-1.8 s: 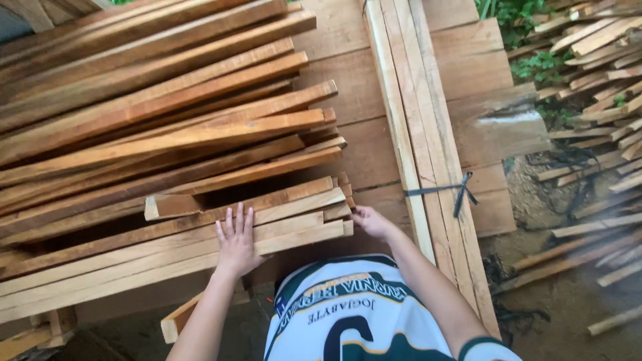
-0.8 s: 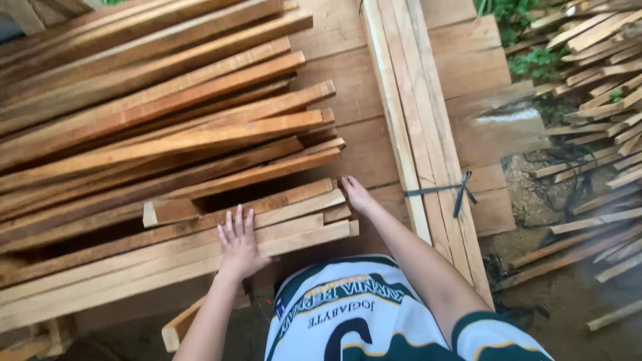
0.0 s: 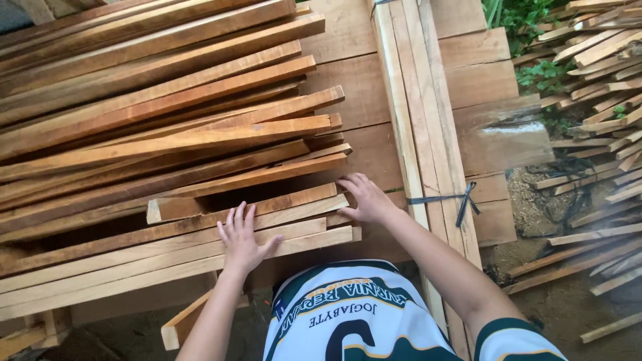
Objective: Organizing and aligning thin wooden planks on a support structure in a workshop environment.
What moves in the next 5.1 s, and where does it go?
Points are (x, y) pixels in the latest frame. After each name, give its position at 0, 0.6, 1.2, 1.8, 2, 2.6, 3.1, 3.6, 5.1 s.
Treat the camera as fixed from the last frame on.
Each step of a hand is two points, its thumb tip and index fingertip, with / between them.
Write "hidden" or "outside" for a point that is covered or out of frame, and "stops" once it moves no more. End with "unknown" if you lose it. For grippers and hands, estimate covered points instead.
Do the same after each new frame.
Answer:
left hand: (280, 239)/(255, 205) (306, 217)/(296, 189) (292, 220)/(284, 192) (306, 215)/(296, 187) (304, 213)/(294, 189) (303, 206)/(294, 192) (304, 204)/(293, 191) (309, 212)/(293, 181) (302, 208)/(286, 189)
right hand: (341, 212)/(338, 180) (327, 204)/(324, 201) (334, 198)/(336, 182) (353, 193)/(354, 175) (370, 160)/(362, 163) (346, 173)/(341, 169) (348, 193)/(344, 176) (341, 205)/(347, 197) (360, 202)/(364, 193)

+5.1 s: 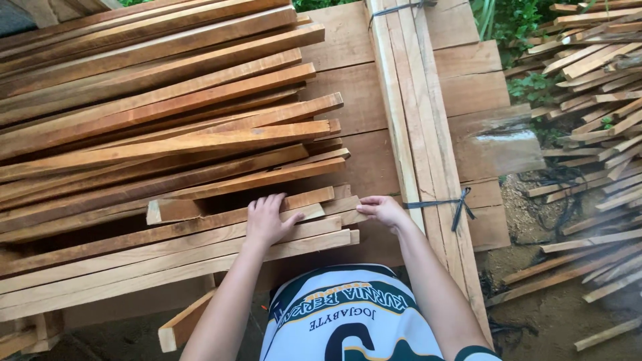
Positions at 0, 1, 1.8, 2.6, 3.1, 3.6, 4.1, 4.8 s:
right hand: (357, 209)/(360, 201) (362, 207)/(361, 211) (342, 207)/(352, 208) (343, 211)/(354, 200) (356, 171)/(358, 180) (343, 167)/(338, 171) (359, 172)/(347, 175) (346, 182)/(346, 193)

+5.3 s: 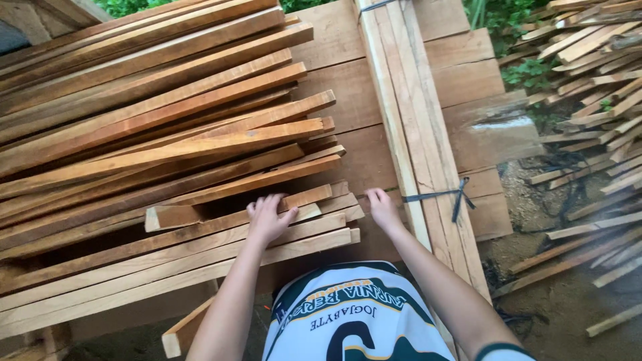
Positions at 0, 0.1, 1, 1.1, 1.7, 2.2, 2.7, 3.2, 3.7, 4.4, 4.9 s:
long pale wooden plank: (179, 281) (179, 281) (179, 281) (179, 281) (179, 281) (179, 281) (160, 287) (182, 280) (196, 287) (191, 295) (192, 292)
left hand: (295, 209)/(285, 197) (295, 207)/(285, 195) (303, 258)/(282, 218) (303, 258)/(283, 219) (284, 236)/(283, 224) (283, 239)/(283, 227) (288, 254)/(280, 229) (290, 260)/(282, 226) (288, 265)/(288, 230) (293, 269)/(289, 240) (295, 270)/(293, 252)
right hand: (367, 191)/(363, 193) (373, 202)/(366, 208) (366, 226)/(344, 237) (365, 228)/(344, 238) (320, 248)/(310, 249) (302, 246)/(290, 258) (306, 243)/(316, 245) (406, 219)/(391, 229) (391, 190)/(370, 198) (367, 206)/(369, 208) (367, 232)/(365, 230)

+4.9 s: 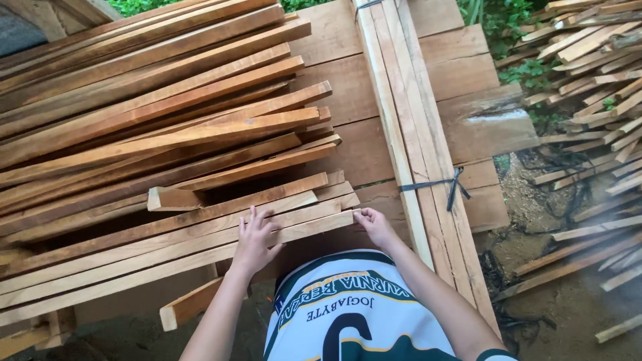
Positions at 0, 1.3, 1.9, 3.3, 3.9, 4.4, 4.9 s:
pale wooden plank: (175, 251) (175, 251) (180, 249) (186, 246) (186, 244) stops
long pale wooden plank: (180, 264) (191, 256) stops
left hand: (282, 248)/(280, 231) (297, 244)/(294, 229) (309, 241)/(283, 189) (308, 233)/(284, 193) (288, 207)/(280, 190) (282, 211)/(275, 183) (282, 213)/(278, 187)
right hand: (353, 214)/(352, 214) (352, 175)/(339, 182) (335, 200)/(337, 198) (330, 211)/(337, 199) (350, 207)/(353, 198) (351, 192)/(355, 186) (339, 170)/(340, 173)

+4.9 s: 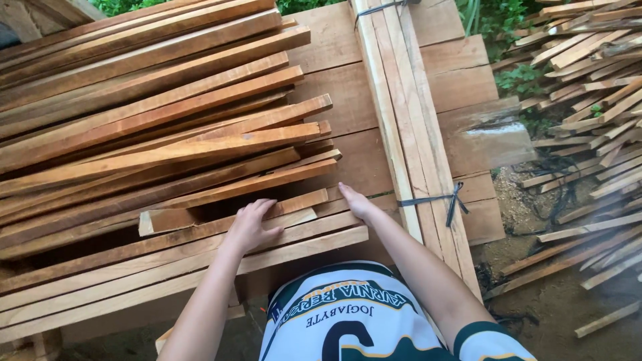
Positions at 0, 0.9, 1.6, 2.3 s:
reddish-brown wooden plank: (167, 241) (187, 225) stops
left hand: (279, 230)/(274, 201) (317, 218)/(311, 189) (315, 218)/(305, 193) (320, 214)/(297, 194)
right hand: (337, 183)/(337, 184) (364, 164)/(343, 184) (345, 175)/(341, 178) (357, 150)/(342, 166)

